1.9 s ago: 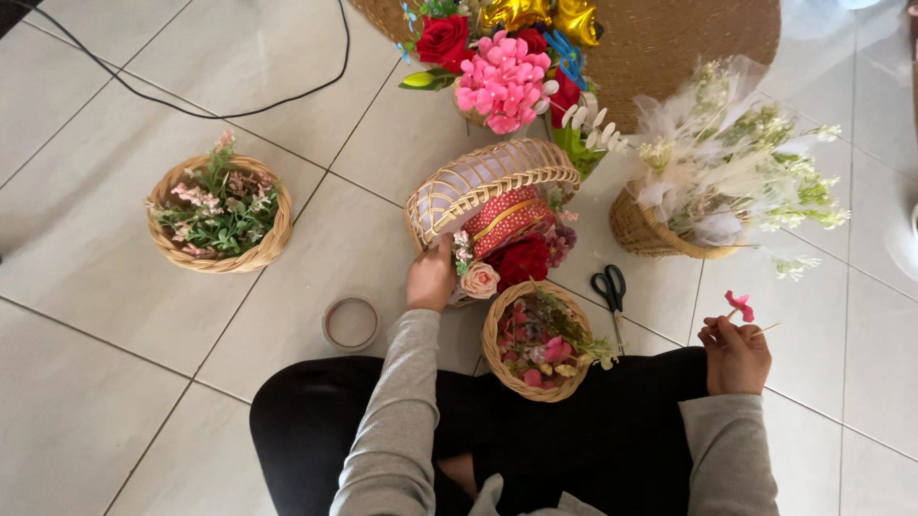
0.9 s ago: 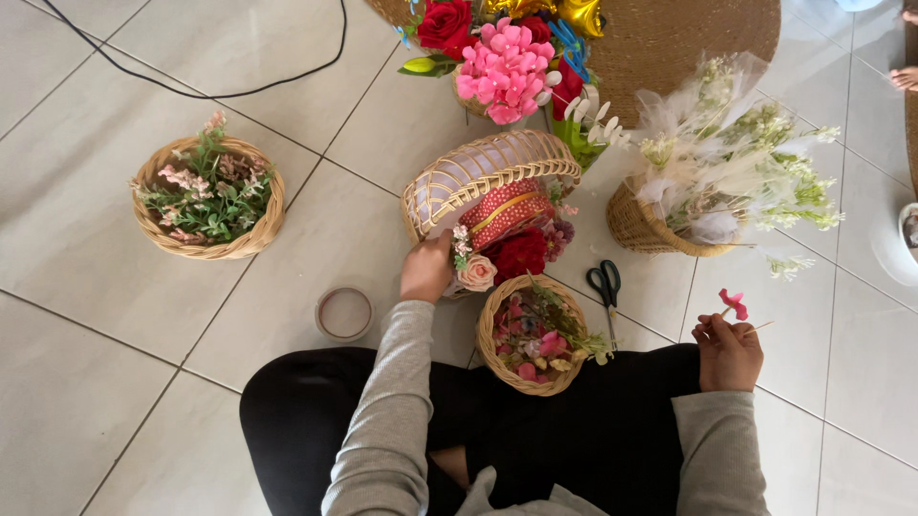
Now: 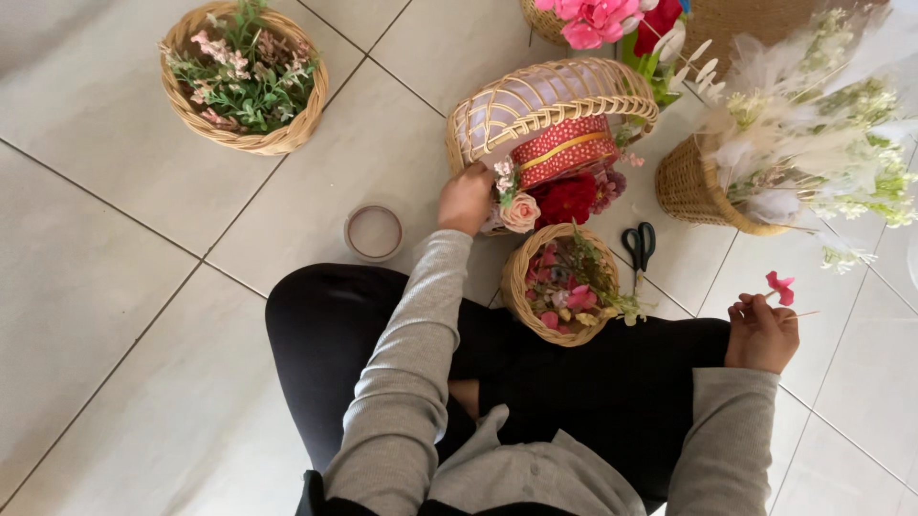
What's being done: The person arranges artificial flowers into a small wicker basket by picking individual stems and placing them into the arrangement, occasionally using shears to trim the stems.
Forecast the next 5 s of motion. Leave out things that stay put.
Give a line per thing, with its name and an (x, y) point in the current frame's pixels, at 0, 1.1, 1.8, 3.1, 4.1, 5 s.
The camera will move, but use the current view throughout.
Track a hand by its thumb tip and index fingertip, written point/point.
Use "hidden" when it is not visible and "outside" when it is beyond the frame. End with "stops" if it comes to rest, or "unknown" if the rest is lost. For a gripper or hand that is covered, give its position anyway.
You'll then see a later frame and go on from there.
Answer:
pink artificial flower: (780, 288) (778, 288) (781, 289) (662, 259) (556, 250) (300, 197)
thin wooden stick: (800, 315) (798, 315) (801, 317) hidden (711, 228) hidden
left hand: (477, 194)/(486, 187) (478, 195)/(486, 188) (477, 194)/(481, 189) (497, 219)/(508, 204) (572, 257)/(559, 256) (313, 210)/(302, 217)
right hand: (757, 297)/(771, 318) (756, 298)/(768, 319) (756, 299)/(771, 321) (649, 272)/(652, 288) (716, 231)/(696, 253) (630, 163)/(628, 161)

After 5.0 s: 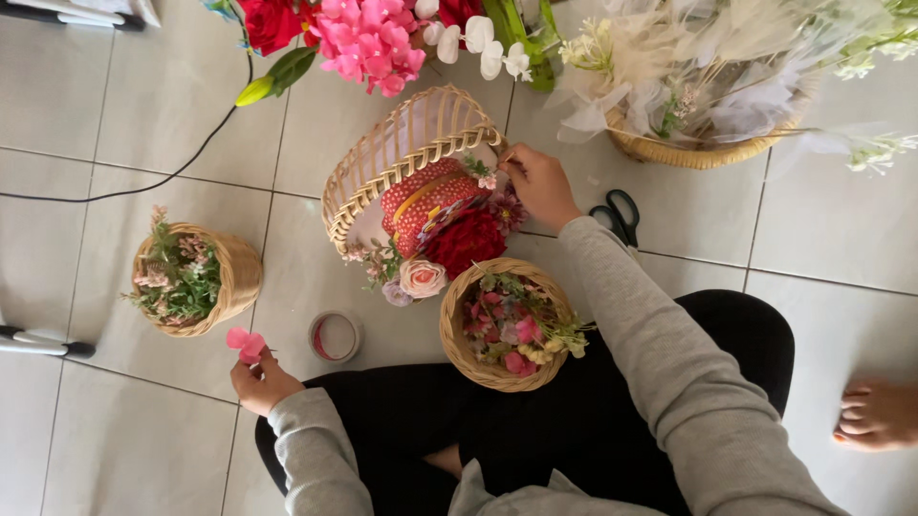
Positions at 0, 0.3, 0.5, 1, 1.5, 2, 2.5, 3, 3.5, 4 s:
pink artificial flower: (245, 345) (245, 344) (246, 341) (252, 347) (313, 350) (364, 318) (484, 260) (511, 150) (504, 157) (499, 162)
left hand: (261, 348)/(254, 359) (260, 345)/(257, 354) (260, 342)/(257, 353) (277, 343)/(273, 356) (342, 343)/(330, 332) (388, 332)/(376, 328) (460, 323)/(398, 305) (355, 325)/(340, 315) stops
right hand: (502, 165)/(500, 163) (504, 165)/(503, 166) (504, 166)/(504, 166) (510, 206)/(510, 202) (500, 305)/(510, 323) (459, 319)/(470, 315) (464, 287)/(480, 281) (505, 163)/(502, 163) (516, 170)/(523, 176) (510, 168)/(520, 180)

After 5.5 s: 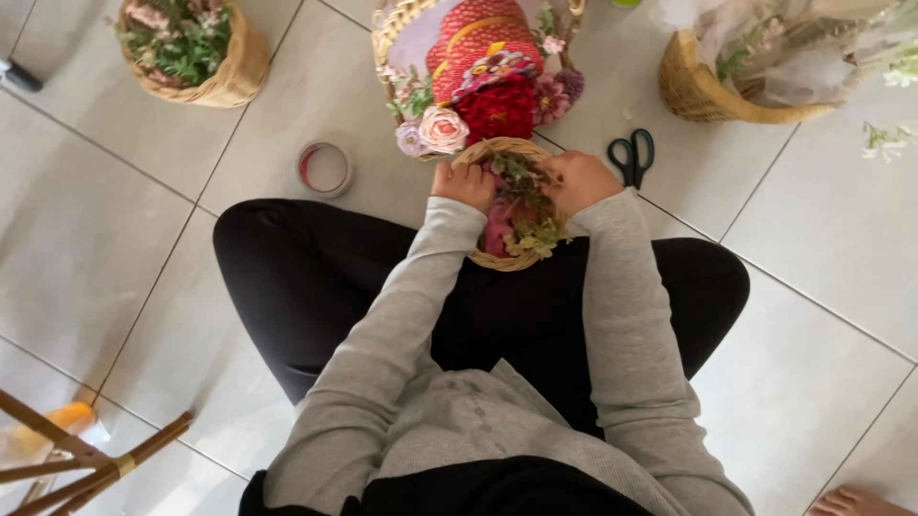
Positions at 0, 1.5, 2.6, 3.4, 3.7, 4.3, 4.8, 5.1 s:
green sprig with pale pink buds: (519, 172) (507, 164) (504, 149) (539, 128) (544, 128) (564, 115) (578, 111) (582, 113)
yellow-green flower sprig: (535, 238) (535, 238) (535, 238) (535, 238) (535, 238) (540, 240) (463, 180) (482, 181)
left hand: (484, 181)/(485, 184) (503, 204)/(507, 195) (481, 171)/(471, 164) (468, 197)/(481, 194) (518, 260)/(520, 236) (508, 239)/(545, 206) (463, 186)/(449, 158) (476, 196)/(479, 181)
right hand: (543, 187)/(537, 166) (550, 204)/(551, 201) (546, 179)/(547, 165) (556, 124)/(579, 151) (563, 123)/(580, 150) (578, 112)/(572, 125) (592, 108)/(589, 125) (594, 110)/(588, 120)

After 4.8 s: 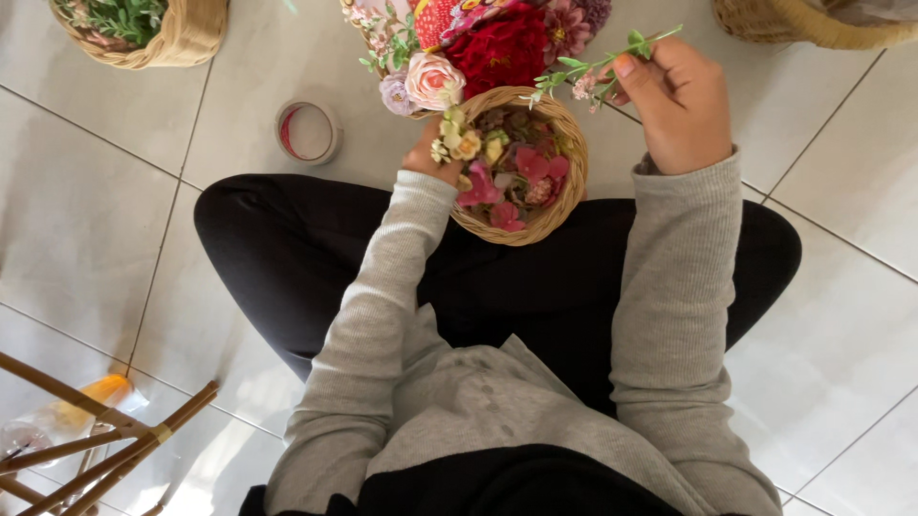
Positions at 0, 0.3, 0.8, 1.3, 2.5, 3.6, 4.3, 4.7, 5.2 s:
green sprig with pale pink buds: (595, 70) (601, 70) (612, 66) (614, 62) hidden (546, 130) (618, 54) (595, 47) (556, 79)
yellow-green flower sprig: (462, 139) (484, 142) (567, 180) stops
left hand: (464, 144)/(446, 110) (478, 158)/(482, 139) (502, 194)/(519, 152) (493, 140)/(494, 113) (557, 156)/(561, 122) (524, 147)/(515, 137) (536, 110)/(559, 88) (573, 100)/(567, 81) (529, 82)/(520, 71)
right hand: (617, 56)/(612, 77) (619, 57)/(611, 70) (629, 56)/(620, 75) (630, 48)/(633, 82) (537, 114)/(548, 100) (523, 134)/(528, 141) (617, 52)/(623, 49) (596, 67)/(604, 54) (556, 94)/(561, 87)

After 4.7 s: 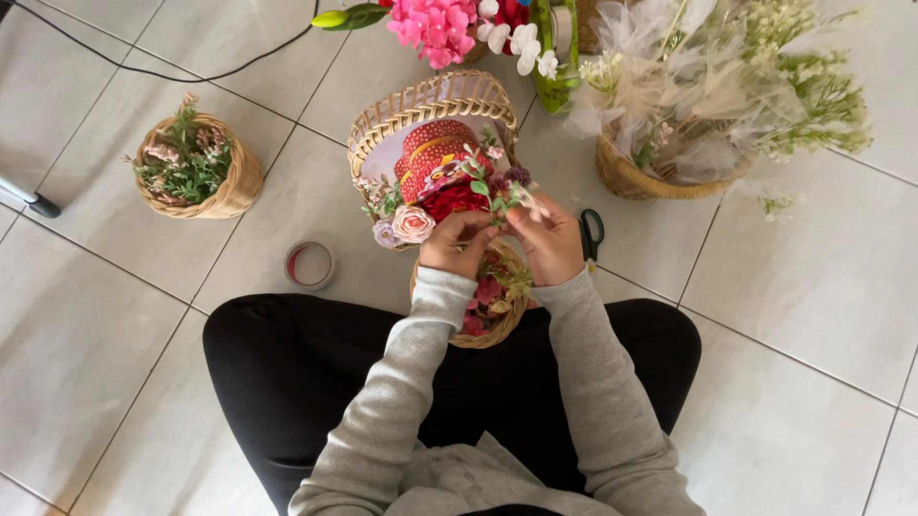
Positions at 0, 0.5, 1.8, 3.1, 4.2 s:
black-handled scissors: (591, 239) (591, 239) (582, 243) (554, 265) (505, 307)
green sprig with pale pink buds: (502, 195) (482, 212) (353, 213) (285, 245) (417, 225)
left hand: (500, 229)/(494, 218) (471, 220)/(464, 214) (374, 230)/(360, 224) (315, 252)/(315, 237) (445, 228)/(435, 209)
right hand: (510, 209)/(515, 202) (485, 223)/(488, 219) (581, 228)/(571, 226) (562, 346)/(539, 287) (525, 367)/(513, 338)

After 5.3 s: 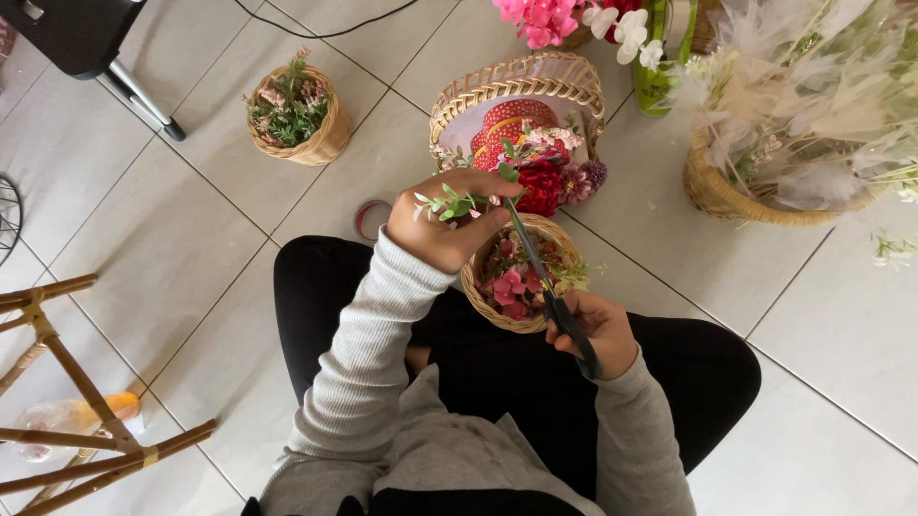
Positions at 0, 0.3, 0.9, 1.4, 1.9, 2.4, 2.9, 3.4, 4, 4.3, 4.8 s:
black-handled scissors: (549, 292) (551, 294) (553, 299) (537, 335) (510, 358) (507, 374) (503, 380) (502, 394) (529, 376) (573, 430) (740, 466)
green sprig with pale pink buds: (495, 179) (499, 179) (507, 179) (461, 209) (431, 249) (431, 265) (461, 296) (477, 335) (445, 255) (432, 269) (451, 356)
left hand: (510, 209)/(513, 191) (511, 212)/(517, 193) (514, 212)/(525, 174) (472, 252)/(487, 210) (438, 299)/(459, 256) (441, 312)/(456, 275) (430, 323)/(439, 278) (442, 304)/(453, 269) (429, 280)/(418, 262) (405, 276)/(409, 258) (423, 356)/(433, 341)
right hand: (551, 342)/(556, 327) (547, 341)/(556, 330) (546, 345)/(558, 337) (540, 397)/(536, 380) (510, 434)/(518, 399) (500, 444)/(510, 417) (487, 446)/(515, 428) (505, 479)/(496, 420) (514, 459)/(526, 409) (547, 500)/(606, 454) outside/(771, 494)

